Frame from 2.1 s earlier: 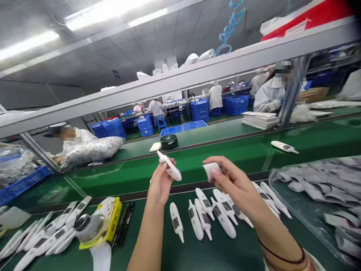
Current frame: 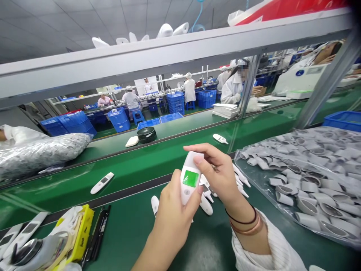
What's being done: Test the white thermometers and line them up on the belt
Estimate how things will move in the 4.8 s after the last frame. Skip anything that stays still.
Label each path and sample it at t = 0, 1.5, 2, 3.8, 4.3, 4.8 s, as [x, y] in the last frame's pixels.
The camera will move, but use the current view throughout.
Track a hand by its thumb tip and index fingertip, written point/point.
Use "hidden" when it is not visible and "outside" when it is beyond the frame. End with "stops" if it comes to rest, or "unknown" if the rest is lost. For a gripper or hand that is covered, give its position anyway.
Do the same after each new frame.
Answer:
white digital thermometer: [190, 181] [171, 179] [174, 177] [149, 163] [133, 172] [133, 172]
white digital thermometer: [221, 139] [221, 139] [221, 139] [221, 139] [200, 148] [199, 146]
white plastic probe cap: [194, 159] [172, 156] [170, 155] [162, 155] hidden hidden
white plastic probe cap: hidden hidden hidden hidden [261, 167] [245, 163]
left hand: [199, 180]/[193, 188] [168, 168]/[173, 156] [174, 182]/[164, 151] [162, 164]/[158, 157] [175, 157]/[173, 151] [176, 158]/[177, 157]
right hand: [192, 153]/[183, 152] [175, 172]/[170, 173] [183, 175]/[178, 177] [262, 173]/[261, 172] [262, 171]/[260, 168] unknown

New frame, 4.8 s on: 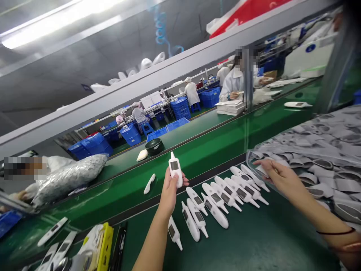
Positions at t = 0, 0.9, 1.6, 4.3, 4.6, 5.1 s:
white digital thermometer: [175, 170] [150, 200] [164, 211] [178, 188] [150, 202] [168, 209]
white plastic probe cap: [252, 167] [187, 165] [190, 185] hidden [184, 168] [174, 173]
left hand: [178, 171]/[181, 169] [150, 199]/[164, 183] [158, 194]/[187, 193] [184, 184]/[195, 189] [165, 191]/[172, 181] [189, 206]/[171, 174]

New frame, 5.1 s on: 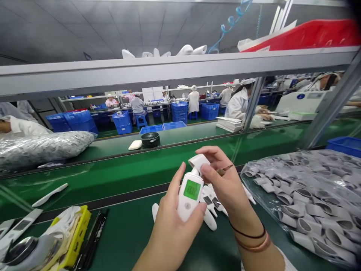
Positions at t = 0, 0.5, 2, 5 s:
white digital thermometer: [190, 195] [190, 193] [199, 197] hidden
white plastic probe cap: [199, 162] [193, 169] [212, 173] hidden
left hand: [206, 197]/[183, 165] [203, 195]/[180, 163] [211, 205]/[186, 168] [146, 211]/[161, 204]
right hand: [199, 161]/[194, 154] [193, 167]/[186, 160] [196, 167]/[205, 173] [256, 180]/[257, 174]

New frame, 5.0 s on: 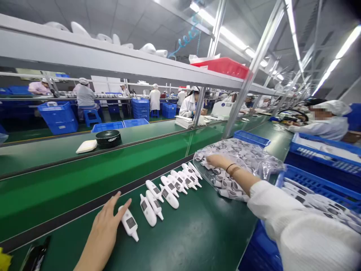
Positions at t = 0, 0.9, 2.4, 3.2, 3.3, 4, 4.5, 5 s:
white digital thermometer: [129, 223] [138, 182] [155, 178] [141, 174] [137, 176] [129, 178] [138, 187] [133, 176]
white plastic probe cap: hidden [178, 145] [156, 161] [139, 156] [127, 155] [128, 159] [142, 165] [130, 160]
left hand: [110, 217]/[127, 204] [150, 172]/[146, 172] [165, 180]/[153, 174] [146, 174]/[135, 166] [133, 172]/[136, 166] [129, 169]/[129, 161] [142, 192]/[142, 162] [136, 184]/[115, 156]
right hand: [202, 162]/[202, 158] [182, 142]/[170, 148] [154, 160]/[148, 156] [159, 153]/[150, 151] [156, 154]/[152, 161] [139, 173]/[145, 183] [143, 174]/[140, 181] [133, 181]/[137, 181]

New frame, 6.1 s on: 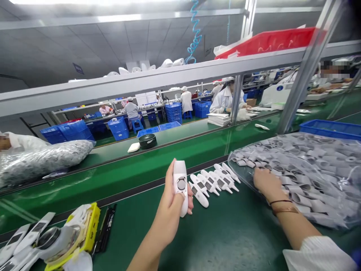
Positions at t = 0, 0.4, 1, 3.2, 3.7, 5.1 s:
white digital thermometer: [180, 187] [180, 172] [95, 178] stops
white digital thermometer: [180, 204] [180, 204] [180, 204] [140, 169] [170, 172] [172, 173]
white plastic probe cap: hidden hidden hidden [166, 154] [184, 147] [174, 158]
thin metal prying tool: hidden hidden hidden [171, 165] [191, 158] hidden
left hand: [182, 191]/[172, 161] [173, 178]/[175, 164] [171, 189]/[166, 188] [147, 166]/[143, 150] [171, 171]/[167, 155] [179, 177]/[176, 183]

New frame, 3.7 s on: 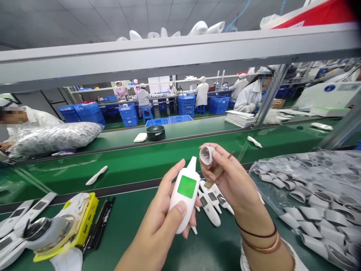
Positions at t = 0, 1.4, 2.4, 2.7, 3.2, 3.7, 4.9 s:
white digital thermometer: [185, 195] [186, 191] [169, 177] [172, 191] [174, 189] [170, 185] [192, 193]
white plastic probe cap: [207, 155] [192, 170] [171, 158] [178, 163] [177, 164] [173, 160] [195, 171]
thin metal prying tool: [216, 173] hidden [180, 178] [186, 179] [198, 182] [212, 197] hidden
left hand: [186, 192]/[180, 161] [193, 193]/[187, 200] [168, 173]/[170, 164] [175, 179]/[178, 167] [176, 193]/[176, 161] [174, 187]/[168, 158] [190, 198]/[188, 163]
right hand: [209, 148]/[203, 150] [190, 167]/[183, 160] [182, 175]/[189, 190] [176, 183]/[174, 187] [185, 178]/[188, 184] [182, 192]/[184, 192] [203, 186]/[206, 171]

